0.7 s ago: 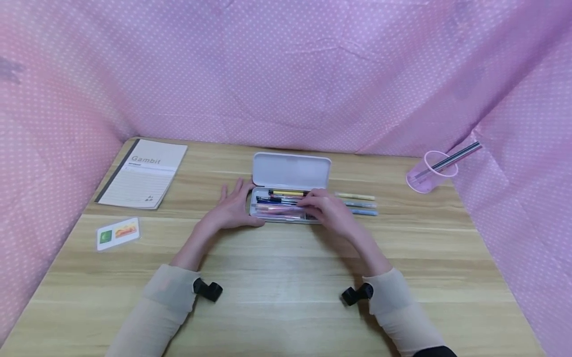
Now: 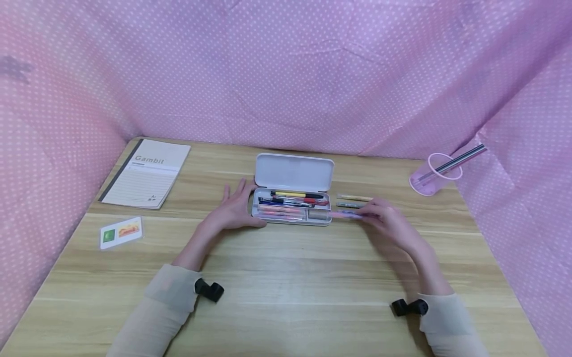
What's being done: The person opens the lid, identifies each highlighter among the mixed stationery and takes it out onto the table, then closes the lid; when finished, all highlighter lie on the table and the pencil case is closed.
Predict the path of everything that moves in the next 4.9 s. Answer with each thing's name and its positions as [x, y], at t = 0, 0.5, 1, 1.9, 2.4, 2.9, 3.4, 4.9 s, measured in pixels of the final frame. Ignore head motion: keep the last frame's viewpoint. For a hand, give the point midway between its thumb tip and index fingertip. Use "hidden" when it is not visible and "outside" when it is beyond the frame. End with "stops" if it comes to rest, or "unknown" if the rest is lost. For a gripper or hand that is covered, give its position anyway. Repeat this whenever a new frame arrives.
purple-pink highlighter: [347, 215] [357, 219] [357, 220] [357, 220] [357, 219] [362, 220] stops
right hand: [359, 218] [369, 222] [368, 224] [368, 225] [369, 223] [366, 220] [327, 209] [288, 220]

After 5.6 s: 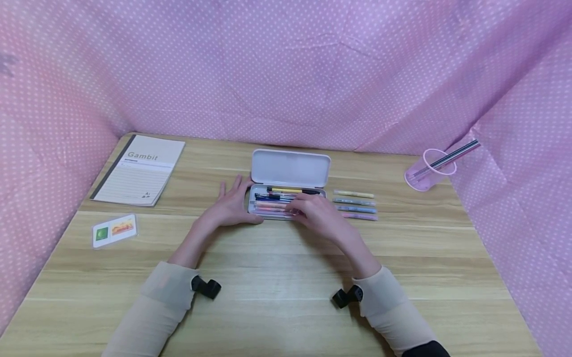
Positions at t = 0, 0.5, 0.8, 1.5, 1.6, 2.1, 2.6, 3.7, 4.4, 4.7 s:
pink highlighter: [273, 213] [273, 213] [273, 212] [272, 211] [272, 211] [274, 211] [314, 208] [355, 223] stops
right hand: [286, 215] [289, 213] [288, 213] [286, 212] [286, 213] [288, 213] [328, 213] [371, 226] stops

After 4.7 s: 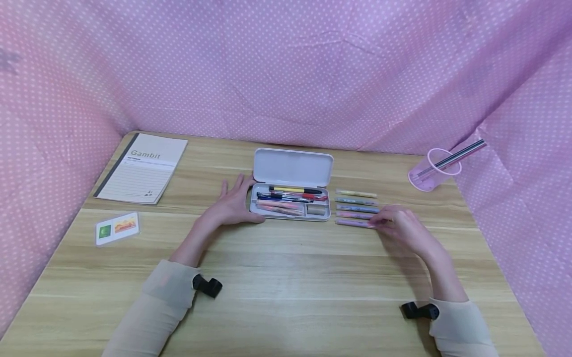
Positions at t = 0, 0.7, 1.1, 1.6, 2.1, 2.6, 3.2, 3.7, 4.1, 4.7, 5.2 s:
right hand: [373, 229] [373, 228] [373, 227] [368, 216] [312, 203] [281, 210] [285, 216] [284, 216] [285, 216] [286, 214] [291, 212]

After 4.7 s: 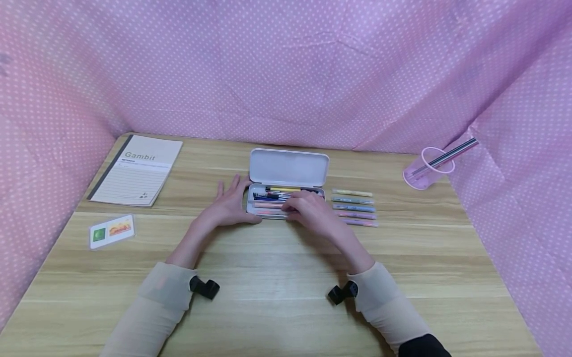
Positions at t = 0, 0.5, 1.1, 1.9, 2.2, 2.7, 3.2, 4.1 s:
coral highlighter: [273, 211] [278, 211] [330, 204] [353, 227] stops
right hand: [282, 215] [287, 212] [341, 210] [366, 228] [366, 230] [364, 234] stops

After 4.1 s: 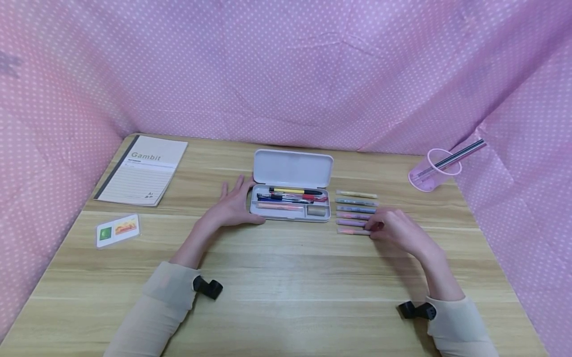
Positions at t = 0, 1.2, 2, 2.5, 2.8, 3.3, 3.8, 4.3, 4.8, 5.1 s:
coral highlighter: [357, 232] [368, 238] stops
pale orange highlighter: [280, 206] [280, 206] [280, 206] [278, 208] [279, 208] [279, 213] [280, 214] [280, 214] [280, 214] [291, 213]
right hand: [369, 236] [319, 206] [286, 209] [286, 215] [287, 216] [287, 216] [287, 216] [286, 214] [288, 214] [301, 213]

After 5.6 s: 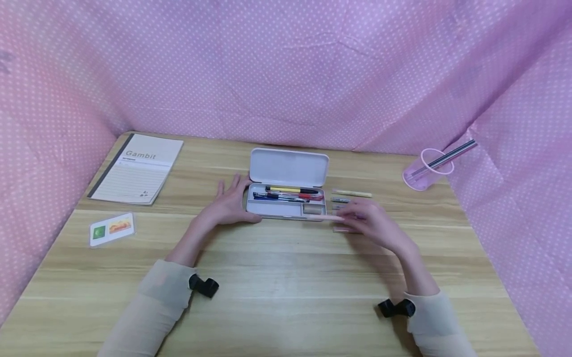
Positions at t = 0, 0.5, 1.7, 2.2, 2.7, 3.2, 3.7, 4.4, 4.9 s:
pale orange highlighter: [328, 217] [351, 232] [354, 239] stops
right hand: [339, 220] [363, 234] [367, 242] [367, 243] [368, 243] [362, 224] [337, 170] [325, 163] [323, 170]

